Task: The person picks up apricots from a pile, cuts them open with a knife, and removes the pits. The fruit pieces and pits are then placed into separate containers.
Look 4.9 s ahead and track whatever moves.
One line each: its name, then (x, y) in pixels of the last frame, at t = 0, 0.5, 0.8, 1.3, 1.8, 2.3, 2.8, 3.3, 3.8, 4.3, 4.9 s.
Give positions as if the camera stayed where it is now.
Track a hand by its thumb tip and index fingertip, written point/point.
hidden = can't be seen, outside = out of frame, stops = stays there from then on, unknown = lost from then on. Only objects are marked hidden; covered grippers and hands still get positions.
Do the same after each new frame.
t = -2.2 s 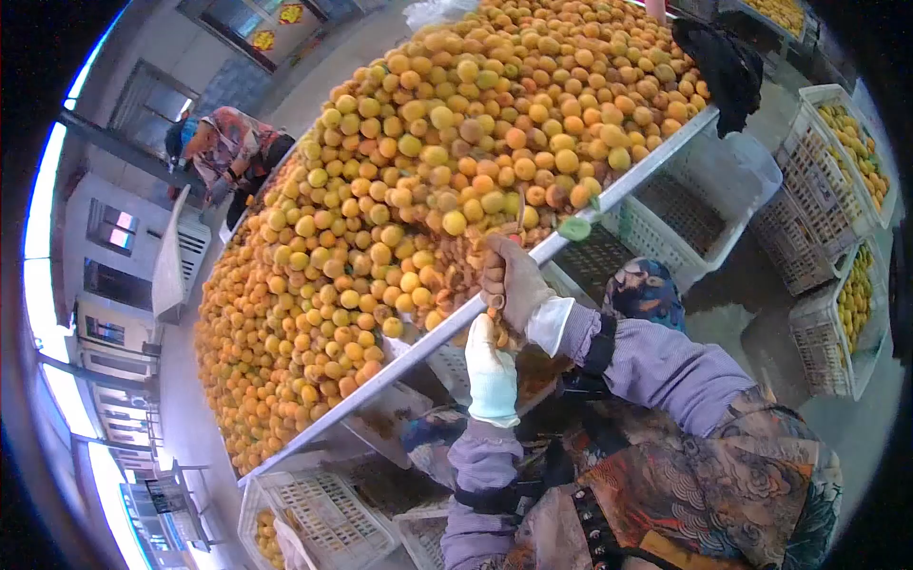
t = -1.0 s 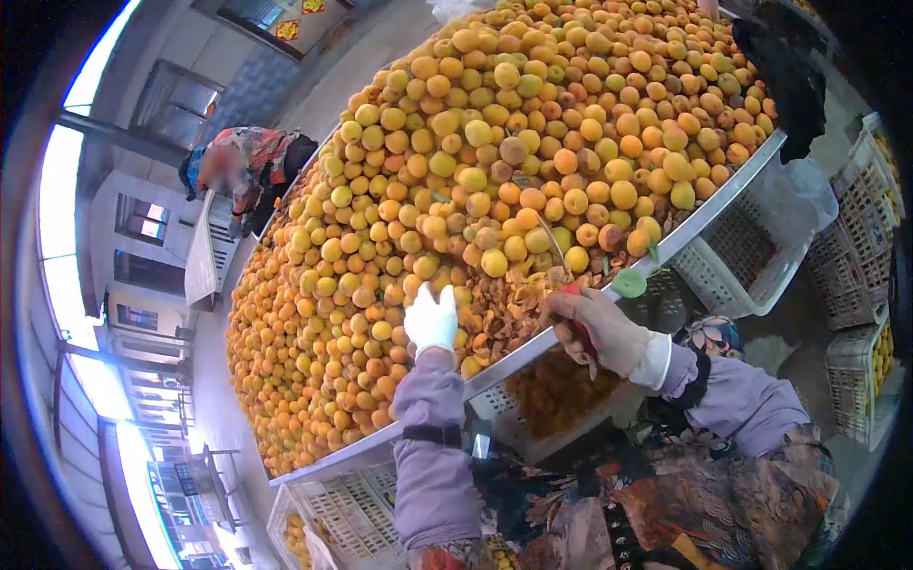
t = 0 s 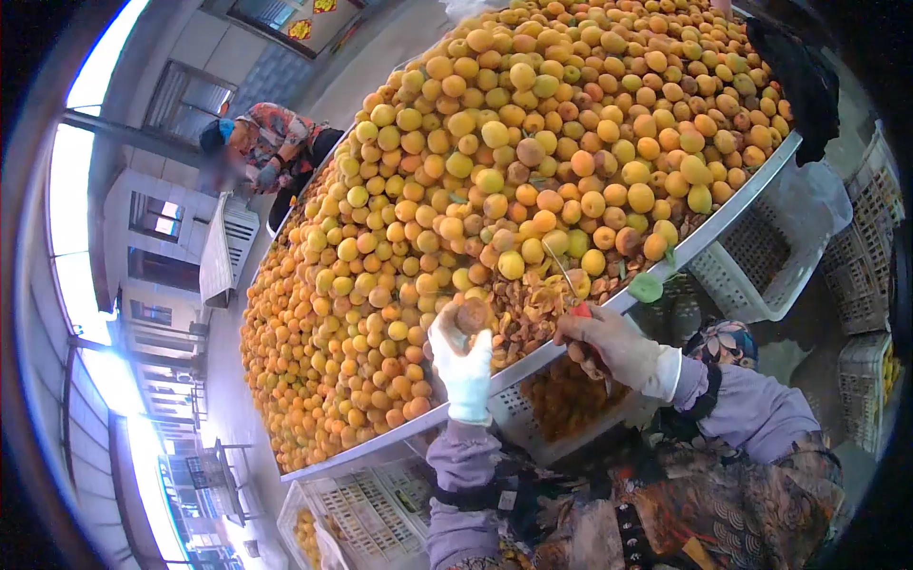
red-handled curved knife: (581, 306) (574, 316) (557, 314) (548, 340) (559, 339) (548, 352) (547, 444) stops
brownish overripe apricot: (472, 315) (397, 468) (412, 470) hidden hidden hidden hidden hidden hidden hidden hidden
orange apricot: (417, 409) (417, 409) (417, 409) (417, 409) (422, 388) (445, 395) (506, 426) (513, 433) stops
left hand: (483, 332)/(452, 305) (403, 476)/(387, 465) (419, 467)/(408, 467) (410, 419)/(392, 409) (430, 397)/(409, 391) (420, 409)/(432, 380) (505, 444)/(492, 406) (508, 448)/(496, 413) (501, 444)/(505, 412) (509, 444)/(510, 418) (507, 439)/(528, 424)
right hand: (563, 321)/(568, 337) (563, 325)/(564, 343) (547, 327)/(550, 337) (535, 359)/(551, 357) (551, 358)/(558, 346) (539, 367)/(541, 372) (545, 457)/(546, 468) (545, 455)/(552, 466) (542, 449)/(546, 460) (536, 455)/(542, 465) (539, 455)/(542, 467)

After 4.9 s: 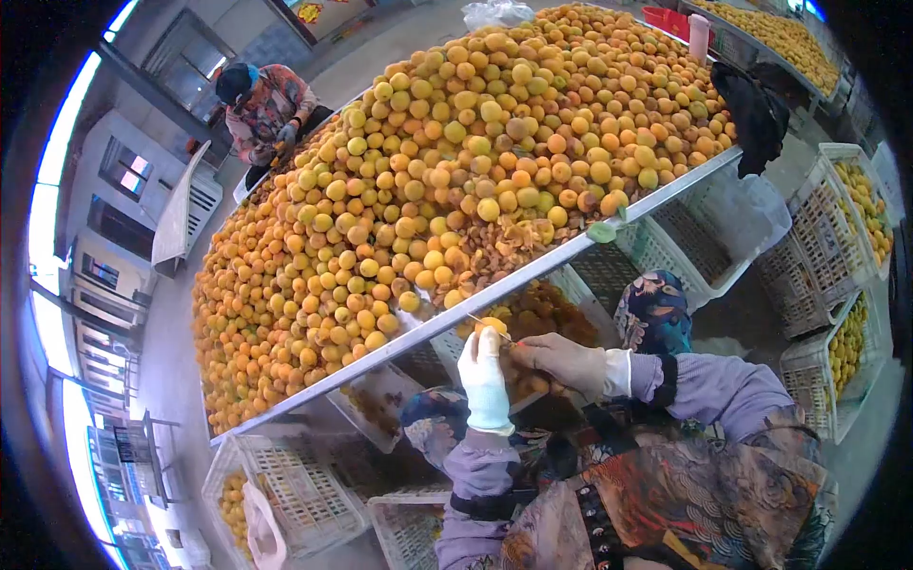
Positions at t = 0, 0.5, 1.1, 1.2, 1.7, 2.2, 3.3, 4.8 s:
red-handled curved knife: (518, 345) (512, 338) (525, 321) (527, 317) (525, 319) (524, 335) (502, 363) (517, 281)
orange apricot: (491, 331) (485, 341) (516, 348) (513, 344) (515, 350) hidden hidden (489, 369)
left hand: (484, 333)/(502, 329) (475, 348)/(490, 330) (530, 355)/(505, 339) (523, 348)/(511, 337) (502, 344)/(519, 338) (494, 345)/(513, 336) (512, 365)/(516, 344) (461, 359)/(496, 354)
right hand: (516, 350)/(515, 372) (516, 342)/(511, 362) (509, 325)/(510, 339) (509, 322)/(514, 334) (510, 328)/(522, 334) (508, 347)/(520, 340) (502, 373)/(509, 355) (499, 302)/(500, 301)

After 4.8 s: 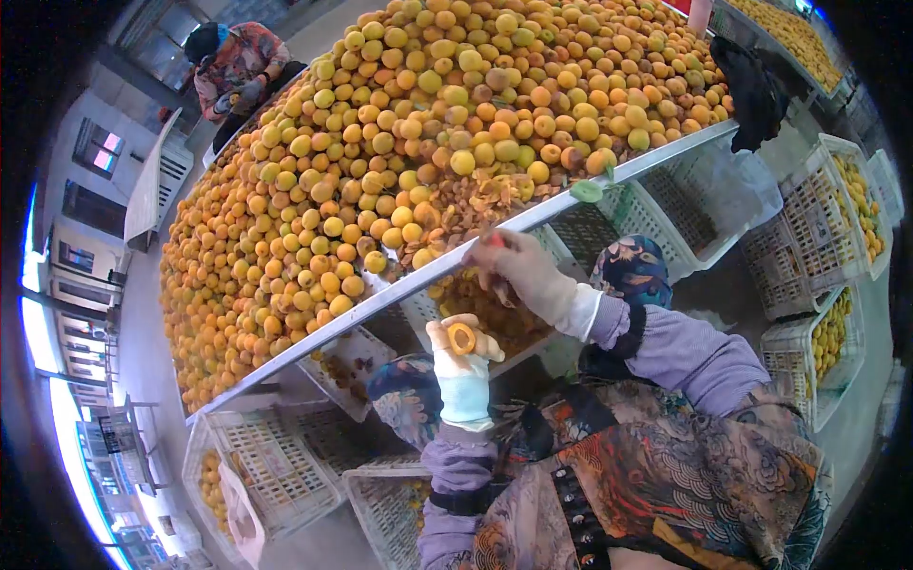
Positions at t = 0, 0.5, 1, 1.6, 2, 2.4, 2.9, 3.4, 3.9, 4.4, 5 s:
red-handled curved knife: (494, 239) (522, 241) (503, 299) (538, 233) (512, 297) (510, 304) (539, 252) (524, 247) (526, 207) (571, 158) (553, 183)
orange apricot: (461, 338) (512, 351) (531, 358) (530, 350) (538, 357) (539, 359) (534, 348) (523, 347) (520, 316) hidden hidden
yellow-orange apricot: hidden hidden hidden hidden hidden hidden hidden hidden hidden (415, 222) (454, 265)
left hand: (430, 327)/(469, 321) (461, 320)/(525, 340) (516, 331)/(552, 357) (503, 313)/(545, 344) (522, 325)/(557, 358) (518, 326)/(552, 356) (500, 313)/(537, 350) (490, 321)/(521, 342) (504, 302)/(520, 310) (430, 206)/(432, 215) (462, 266)/(448, 260)
right hand: (473, 263)/(474, 262) (496, 260)/(507, 298) (474, 345)/(499, 346) (522, 244)/(537, 291) (489, 339)/(507, 348) (487, 310)/(500, 327) (507, 265)/(519, 288) (499, 255)/(509, 280) (498, 212)/(510, 239) (543, 158)/(544, 180) (527, 191)/(533, 209)

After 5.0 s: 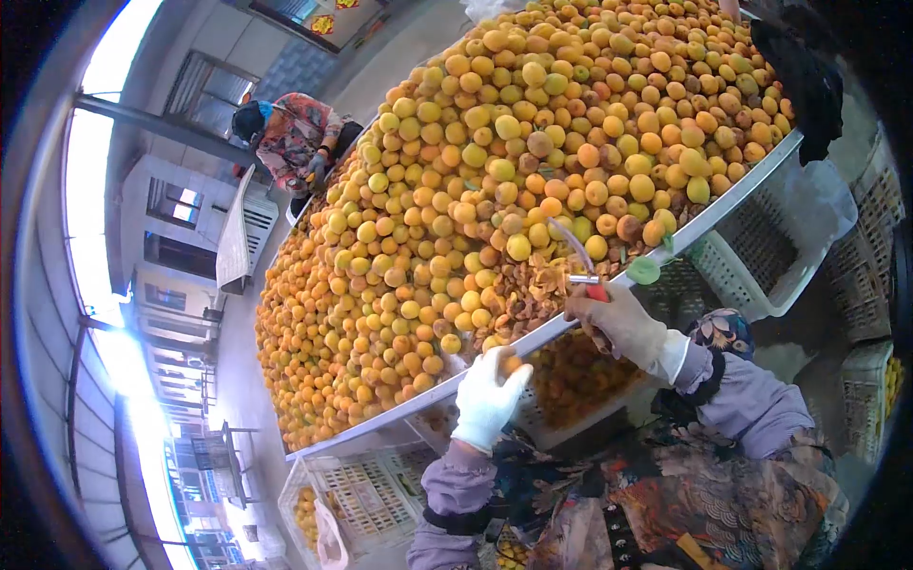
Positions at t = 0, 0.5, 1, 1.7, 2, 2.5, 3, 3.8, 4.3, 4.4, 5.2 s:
red-handled curved knife: (595, 289) (581, 305) (575, 305) (564, 388) (558, 411) (562, 411) (565, 411) (556, 407) (553, 417) (546, 413) (555, 420)
yellow apricot: hidden (438, 265) (444, 269) (510, 385) (514, 401) (521, 403) (527, 402) (521, 399) (520, 406) (516, 402) (529, 400)
left hand: (518, 367)/(506, 359) (452, 281)/(430, 255) (445, 284)/(439, 266) (497, 396)/(506, 365) (499, 408)/(512, 379) (505, 409)/(518, 383) (506, 407)/(528, 382) (504, 412)/(522, 381) (500, 413)/(520, 388) (499, 409)/(515, 384) (510, 406)/(537, 388)
right hand: (567, 305)/(576, 319) (555, 319)/(559, 320) (552, 323)/(556, 326) (557, 400)/(562, 403) (552, 428)/(559, 425) (556, 426)/(560, 423) (559, 426)/(566, 425) (550, 420)/(548, 419) (547, 428)/(547, 431) (541, 427)/(545, 433) (549, 428)/(551, 439)

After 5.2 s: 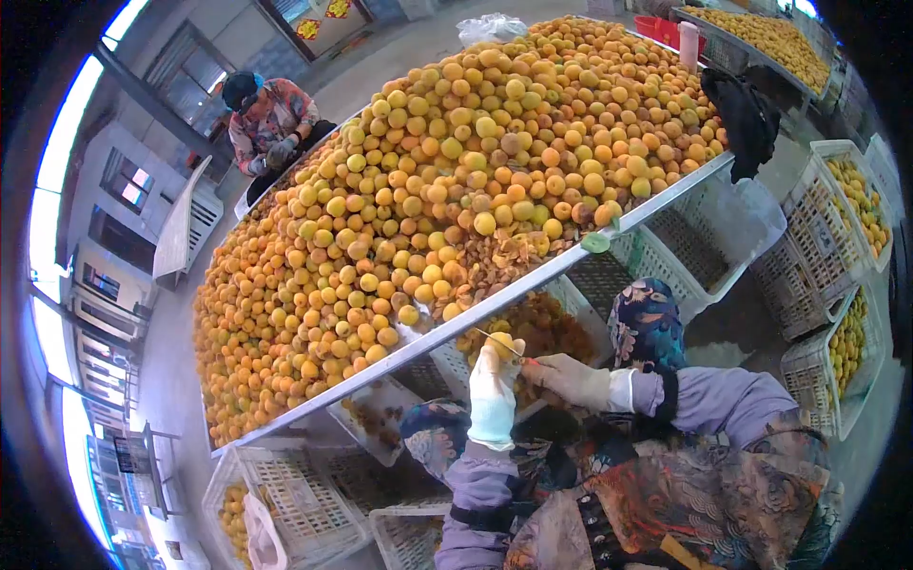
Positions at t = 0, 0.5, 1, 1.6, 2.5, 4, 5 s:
red-handled curved knife: (528, 362) (528, 362) (523, 357) (525, 360) (534, 317) (528, 312) (543, 368)
yellow apricot: (499, 346) (503, 347) (501, 340) (501, 346) (530, 352) hidden hidden
left hand: (483, 350)/(505, 338) (498, 349)/(511, 338) (487, 333)/(511, 332) (487, 339)/(506, 338) (544, 353)/(518, 334) (497, 341)/(523, 342) (484, 354)/(500, 333)
right hand: (524, 366)/(523, 385) (522, 368)/(521, 387) (518, 365)/(515, 382) (524, 363)/(528, 395) (529, 319)/(519, 332) (521, 325)/(519, 335) (548, 371)/(546, 391)

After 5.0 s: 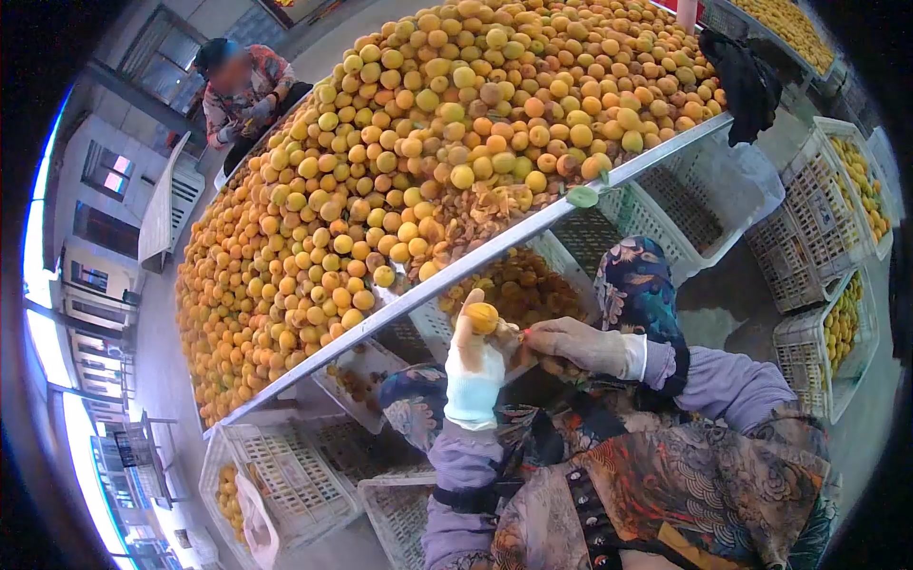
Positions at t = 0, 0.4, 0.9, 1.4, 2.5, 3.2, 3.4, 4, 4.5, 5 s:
red-handled curved knife: (525, 333) (526, 329) (529, 331) (519, 315) (512, 323) (510, 320) (510, 325) (532, 268) (504, 280) (493, 280)
left hand: (459, 318)/(478, 295) (472, 318)/(486, 295) (480, 317)/(504, 303) (473, 307)/(484, 283) (464, 307)/(499, 299) (471, 305)/(496, 300) (467, 305)/(504, 302) (473, 311)/(477, 302) (485, 307)/(485, 307) (471, 305)/(480, 300)
right hand: (530, 337)/(528, 358) (535, 329)/(537, 360) (539, 329)/(542, 371) (527, 316)/(528, 339) (511, 328)/(512, 346) (510, 326)/(517, 353) (510, 330)/(511, 356) (524, 275)/(524, 296) (491, 287)/(489, 297) (487, 288)/(488, 287)

